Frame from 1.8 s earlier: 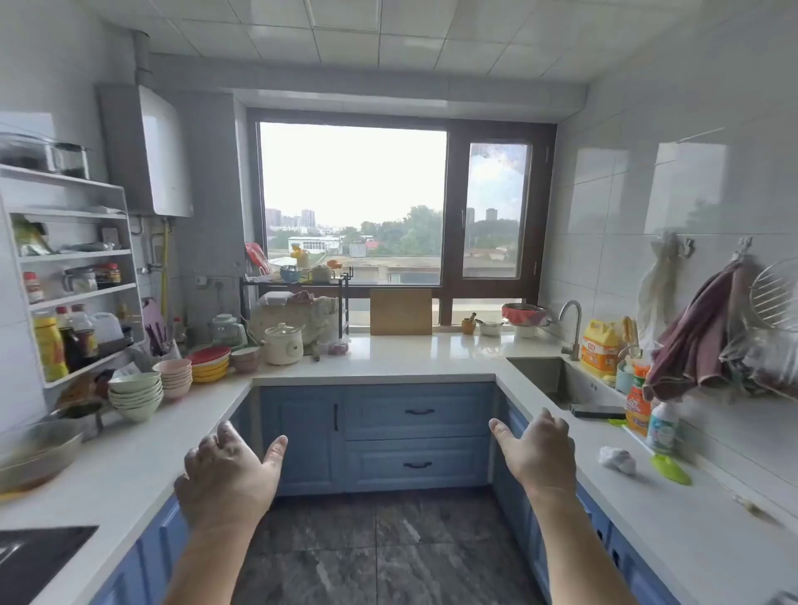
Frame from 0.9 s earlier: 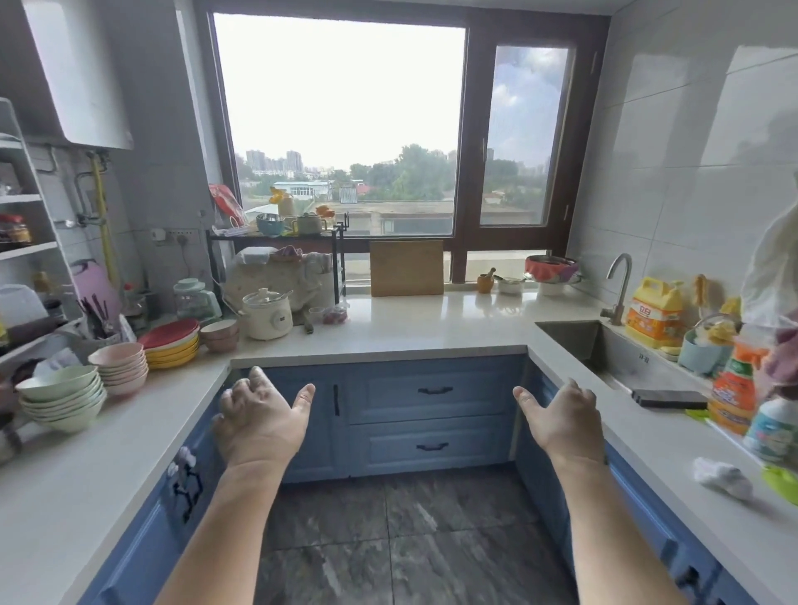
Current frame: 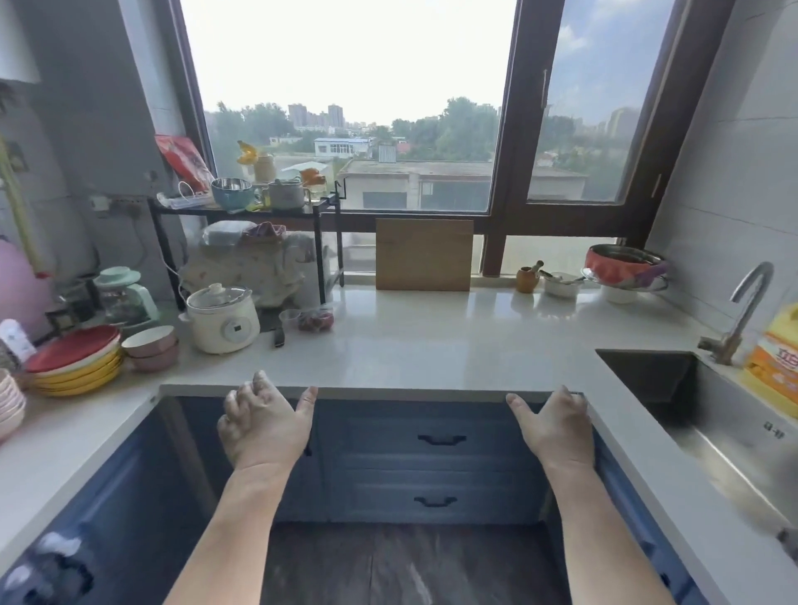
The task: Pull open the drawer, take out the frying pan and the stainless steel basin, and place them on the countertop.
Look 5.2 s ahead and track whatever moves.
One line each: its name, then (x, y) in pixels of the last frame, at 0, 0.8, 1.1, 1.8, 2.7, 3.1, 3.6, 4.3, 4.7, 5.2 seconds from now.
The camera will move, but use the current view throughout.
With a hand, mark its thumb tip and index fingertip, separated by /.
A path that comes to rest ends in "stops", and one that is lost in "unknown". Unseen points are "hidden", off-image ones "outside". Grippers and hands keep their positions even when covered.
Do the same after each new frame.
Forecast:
blue drawer with wire rack: (439, 434) (439, 434) (439, 434) (443, 450) (446, 464) (446, 488) (445, 510) (462, 514) stops
black frying pan: hidden hidden hidden hidden (509, 460) (509, 460) (509, 460) (509, 460) (509, 460) (521, 486)
left hand: (309, 383)/(252, 370) (356, 365)/(327, 358) (357, 391)/(331, 385) (368, 406)/(344, 399) (375, 439)/(338, 435) (373, 477)/(329, 473) (369, 498)/(325, 491) (400, 501)/(354, 509) (503, 478)/(477, 451) (491, 481)/(495, 438)
right hand: (512, 395)/(550, 404) (467, 391)/(491, 395) (441, 416)/(456, 419) (428, 446)/(441, 445) (489, 431)/(527, 431) (496, 465)/(541, 466) (504, 491)/(552, 490) (530, 505)/(569, 508) (540, 494)/(578, 471) (544, 516)/(566, 497)

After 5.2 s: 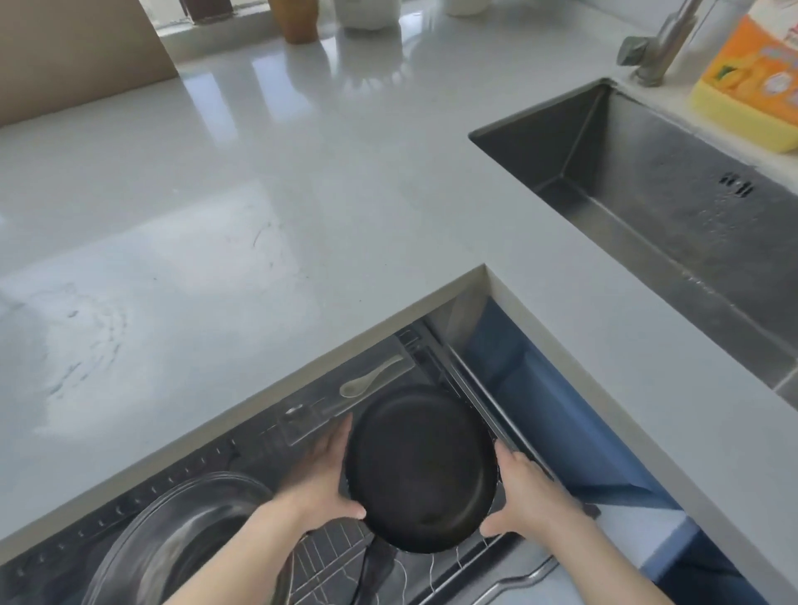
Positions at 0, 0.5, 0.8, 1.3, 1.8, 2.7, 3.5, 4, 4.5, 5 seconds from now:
black frying pan: (420, 468) (418, 469) (421, 465) (417, 464) (399, 476) (351, 341) (336, 261) (352, 239) (349, 223) (349, 223)
left hand: (368, 509)/(348, 407) (354, 506)/(359, 402) (363, 509)/(359, 404) (357, 490)/(368, 398) (323, 512)/(313, 407) (261, 335)/(231, 263) (226, 301)/(249, 211) (247, 262)/(247, 190) (211, 258)/(181, 212) outside
right hand: (478, 532)/(491, 442) (474, 535)/(504, 438) (463, 522)/(504, 430) (460, 525)/(502, 430) (464, 559)/(499, 420) (422, 473)/(483, 272) (379, 310)/(439, 199) (384, 291)/(442, 194) (406, 308)/(473, 243) (343, 566)/(366, 443)

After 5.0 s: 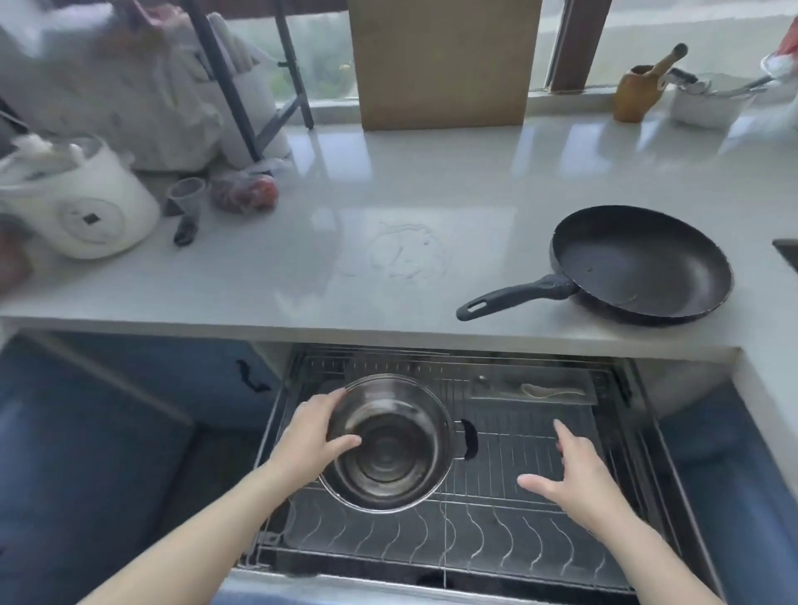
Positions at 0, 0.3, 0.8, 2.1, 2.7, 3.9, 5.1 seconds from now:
stainless steel basin with black handles: (385, 443) (385, 443) (392, 450) (363, 446) (368, 269) (403, 212) (403, 212)
left hand: (360, 433)/(341, 384) (326, 485)/(292, 424) (322, 485)/(307, 404) (215, 567)/(209, 381) (266, 283)/(262, 204) (338, 214)/(317, 165) unknown
right hand: (515, 477)/(558, 419) (456, 479)/(483, 421) (442, 482)/(439, 406) (468, 572)/(451, 373) (434, 286)/(423, 179) (487, 224)/(541, 182) unknown

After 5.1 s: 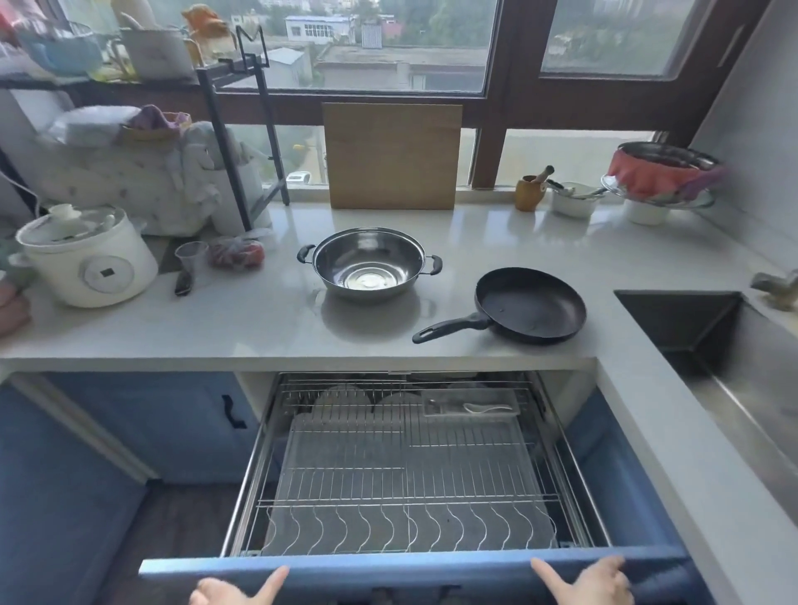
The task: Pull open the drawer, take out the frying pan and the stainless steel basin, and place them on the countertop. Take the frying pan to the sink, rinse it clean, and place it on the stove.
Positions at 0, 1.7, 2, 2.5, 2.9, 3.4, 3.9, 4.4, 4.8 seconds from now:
black frying pan: (529, 306) (529, 306) (529, 306) (529, 306) (534, 303) (595, 293) (677, 304) (768, 378) (760, 416)

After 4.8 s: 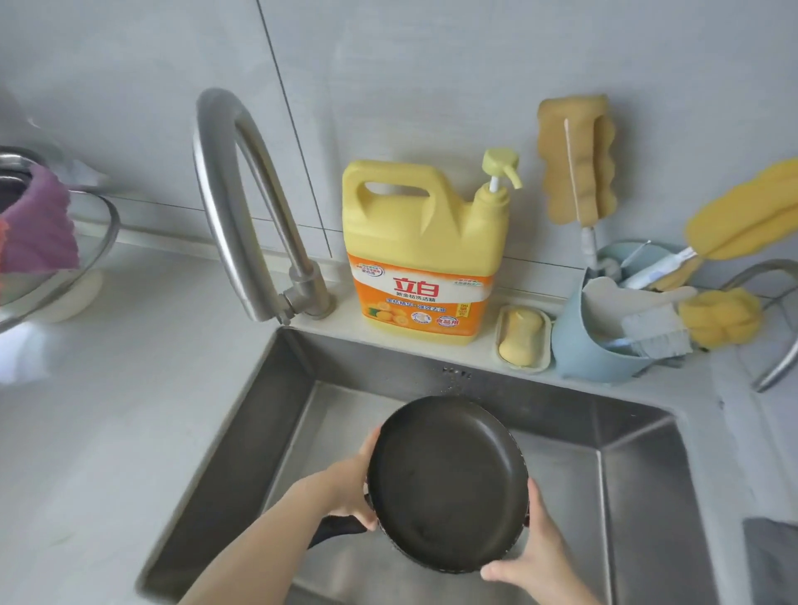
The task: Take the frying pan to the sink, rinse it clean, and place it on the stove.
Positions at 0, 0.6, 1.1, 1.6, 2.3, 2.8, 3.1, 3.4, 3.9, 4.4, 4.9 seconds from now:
black frying pan: (446, 484) (427, 495) (423, 493) (422, 495) (421, 494) (414, 489) (385, 482) (367, 439) (381, 437) (362, 391) (407, 384)
left hand: (375, 524)/(385, 418) (360, 513)/(367, 458) (295, 308)/(277, 312) (271, 317)/(276, 319) (361, 554)/(345, 464) (349, 524)/(350, 440) (317, 518)/(316, 406) (294, 518)/(269, 396) (283, 532)/(282, 391) (274, 468)/(242, 328) (347, 466)/(260, 365)
right hand: (485, 584)/(513, 464) (457, 560)/(503, 478) (451, 553)/(485, 471) (451, 558)/(502, 473) (464, 560)/(497, 464) (470, 575)/(477, 464) (436, 578)/(452, 458) (420, 540)/(464, 395) (446, 553)/(485, 385) (416, 510)/(479, 364) (483, 474)/(525, 353)

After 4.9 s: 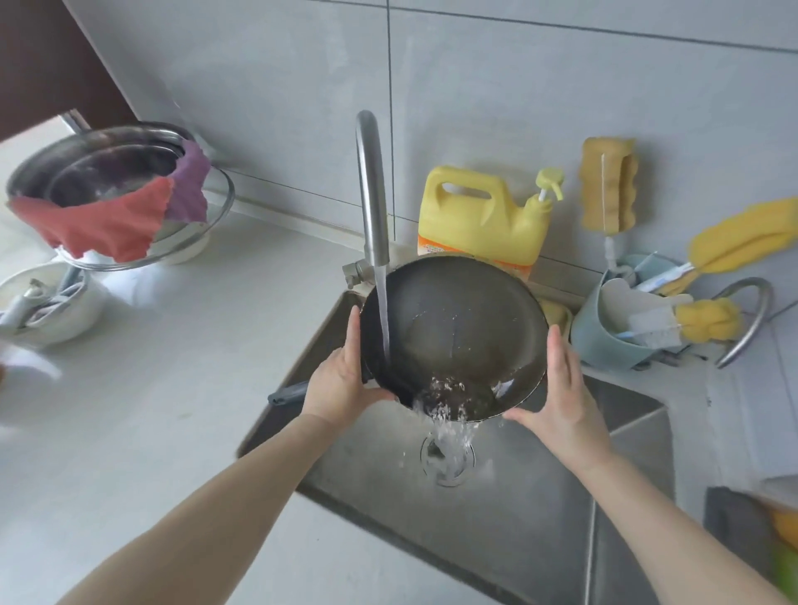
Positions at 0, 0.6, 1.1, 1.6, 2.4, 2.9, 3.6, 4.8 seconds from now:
black frying pan: (454, 338) (454, 374) (412, 372) (433, 394) (512, 336) (598, 293) (393, 414) (419, 370)
left hand: (399, 395)/(351, 307) (385, 413)/(386, 317) (342, 395)/(365, 294) (356, 422)/(372, 331) (436, 392)/(409, 291) (470, 353)/(436, 276) (312, 412)/(344, 354) (351, 397)/(364, 292)
right hand: (502, 413)/(549, 323) (491, 457)/(535, 358) (433, 477)/(488, 382) (481, 482)/(510, 374) (552, 419)/(622, 331) (618, 378)/(724, 300) (450, 501)/(456, 406) (452, 453)/(512, 362)

